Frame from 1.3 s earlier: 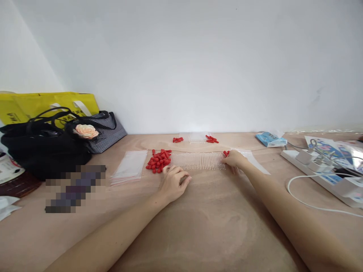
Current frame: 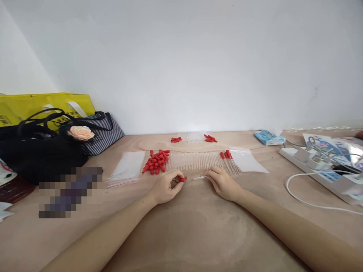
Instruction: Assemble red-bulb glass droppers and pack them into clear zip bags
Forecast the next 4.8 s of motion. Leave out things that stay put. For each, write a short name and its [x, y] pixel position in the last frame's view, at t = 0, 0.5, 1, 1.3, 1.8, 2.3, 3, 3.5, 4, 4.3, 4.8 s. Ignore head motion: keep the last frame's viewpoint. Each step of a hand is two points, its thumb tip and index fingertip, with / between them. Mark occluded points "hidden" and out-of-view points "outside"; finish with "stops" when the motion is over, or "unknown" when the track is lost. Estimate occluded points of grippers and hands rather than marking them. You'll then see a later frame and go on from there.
red rubber bulb: [182, 179] [182, 180] [184, 177] [185, 177] [187, 183] [189, 184] [188, 180] [189, 185] [185, 182] [207, 154] [222, 155]
clear glass dropper tube: [203, 178] [203, 178] [199, 177] [199, 178] [199, 183] [200, 184] [202, 180] [201, 184] [200, 181] [215, 161] hidden
left hand: [182, 183]/[185, 181] [184, 183]/[185, 178] [186, 178]/[187, 178] [188, 179]/[190, 178] [189, 181]/[190, 184] [191, 185]/[193, 188] [189, 184]/[190, 180] [192, 184]/[195, 185] [192, 183]/[191, 185] [179, 178]/[174, 164] [150, 175]/[147, 170]
right hand: [209, 178]/[204, 179] [208, 178]/[203, 178] [204, 177]/[201, 179] [203, 179]/[201, 182] [201, 183]/[199, 186] [200, 183]/[198, 187] [202, 180]/[198, 182] [200, 183]/[197, 186] [199, 183]/[195, 183] [215, 164]/[213, 163] [227, 159]/[227, 159]

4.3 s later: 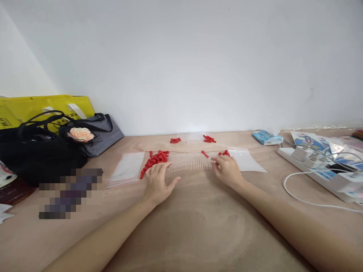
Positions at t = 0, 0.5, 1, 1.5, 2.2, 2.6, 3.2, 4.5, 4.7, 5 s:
red rubber bulb: [205, 154] [221, 155] stops
clear glass dropper tube: [214, 161] hidden hidden hidden [226, 165] stops
red rubber bulb: [142, 174] [143, 172] [142, 167] [182, 182] [186, 183] [186, 182] [186, 182] [186, 181] [187, 183] [188, 184]
left hand: [178, 178]/[173, 164] [149, 176]/[146, 171] [143, 170]/[145, 164] [182, 184]/[186, 184] [188, 184]/[192, 183] [189, 184]/[193, 181] [188, 183]/[190, 182] [188, 182]/[190, 183] [188, 183]/[191, 185] [189, 184]/[191, 186]
right hand: [214, 164]/[212, 163] [226, 159]/[226, 159] [221, 160]/[221, 162] [222, 161]/[222, 162] [207, 181]/[208, 183] [201, 183]/[202, 180] [199, 187]/[201, 184] [198, 183]/[201, 187] stops

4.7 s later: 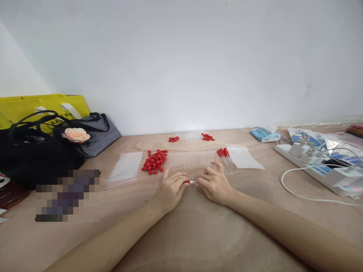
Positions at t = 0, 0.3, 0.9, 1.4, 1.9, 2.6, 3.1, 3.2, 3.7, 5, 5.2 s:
red rubber bulb: [186, 182] [187, 183] [189, 185] [185, 183] [218, 151] stops
clear glass dropper tube: [198, 182] [198, 183] [200, 185] [199, 180] hidden hidden hidden hidden [222, 163] stops
clear glass dropper tube: hidden hidden hidden hidden hidden hidden hidden [208, 162] [196, 183] [200, 185] [200, 180]
left hand: [188, 182]/[190, 184] [188, 183]/[191, 185] [190, 184]/[192, 186] [187, 184]/[189, 183] [183, 182]/[185, 174] [183, 183]/[185, 179] [162, 164]/[161, 163] [161, 162]/[160, 160] [168, 158]/[164, 159] [184, 182]/[188, 182] [185, 182]/[187, 183]
right hand: [197, 183]/[202, 186] [197, 183]/[202, 186] [194, 184]/[198, 187] [199, 181]/[198, 181] [222, 155]/[221, 155] [220, 158]/[219, 161] [217, 158]/[217, 160] [211, 164]/[213, 165] [201, 183]/[203, 182] [200, 184]/[202, 185] [200, 179]/[202, 181]

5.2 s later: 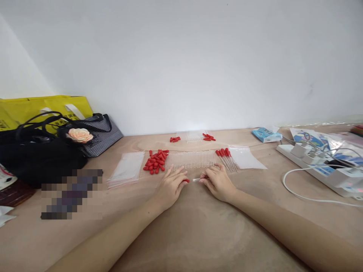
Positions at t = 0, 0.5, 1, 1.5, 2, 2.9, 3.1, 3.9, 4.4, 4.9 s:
red rubber bulb: [186, 181] [186, 182] [186, 183] [186, 184] [188, 185] [188, 184] [186, 182] [218, 153] stops
left hand: [186, 181]/[188, 182] [188, 183]/[188, 184] [188, 183]/[191, 184] [189, 186]/[191, 188] [191, 187]/[192, 188] [190, 186]/[191, 187] [188, 183]/[189, 185] [182, 180]/[183, 177] [163, 169]/[160, 168] [163, 164]/[166, 164]
right hand: [202, 179]/[204, 181] [199, 182]/[198, 184] [196, 187]/[197, 189] [196, 185]/[195, 187] [194, 188]/[194, 188] [197, 184]/[197, 184] [197, 184]/[196, 183] [224, 159]/[225, 159] [217, 158]/[219, 160] [213, 158]/[215, 163]

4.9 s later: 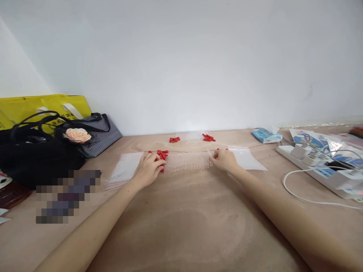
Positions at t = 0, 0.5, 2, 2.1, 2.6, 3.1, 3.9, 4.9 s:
red rubber bulb: hidden hidden [185, 180] [185, 180] [187, 184] [188, 187] [188, 187] [184, 185]
clear glass dropper tube: [212, 156] [199, 181] [199, 179] [199, 179] [198, 185] [199, 187] [199, 186] [198, 183]
left hand: [162, 165]/[165, 165] [162, 168]/[163, 171] [187, 182]/[188, 181] [186, 182]/[189, 179] [188, 183]/[190, 186] [191, 188]/[191, 190] [191, 188]/[191, 189] [189, 186]/[189, 185]
right hand: [213, 159]/[215, 163] [203, 182]/[206, 182] [201, 178]/[203, 180] [201, 179]/[202, 181] [198, 185]/[201, 187] [199, 186]/[200, 187] [198, 187]/[200, 189] [199, 186]/[198, 185]

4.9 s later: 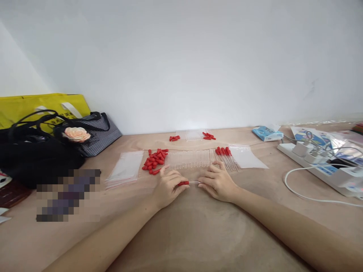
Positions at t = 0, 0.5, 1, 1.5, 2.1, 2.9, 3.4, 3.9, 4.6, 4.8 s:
red rubber bulb: [184, 184] [186, 185] [189, 168] [215, 149] stops
clear glass dropper tube: [198, 182] [198, 183] [203, 170] hidden hidden hidden [217, 160] stops
red rubber bulb: hidden hidden hidden hidden hidden hidden [155, 155] [180, 181] [185, 183] [186, 182]
clear glass dropper tube: hidden hidden hidden hidden hidden [209, 161] [194, 178] [198, 178] [197, 182] [199, 179]
left hand: [189, 184]/[188, 184] [191, 186]/[191, 187] [184, 181]/[185, 170] [181, 180]/[182, 176] [182, 180]/[182, 179] [158, 158]/[154, 158] [160, 154]/[158, 156] [177, 181]/[180, 181] [184, 184]/[188, 182] [185, 183]/[189, 181]
right hand: [199, 185]/[198, 184] [199, 185]/[200, 187] [206, 172]/[203, 170] [217, 156]/[217, 157] [217, 157]/[220, 160] [214, 163]/[217, 166] [204, 176]/[208, 177] [208, 176]/[212, 177] [199, 182]/[201, 182] [201, 178]/[202, 180]

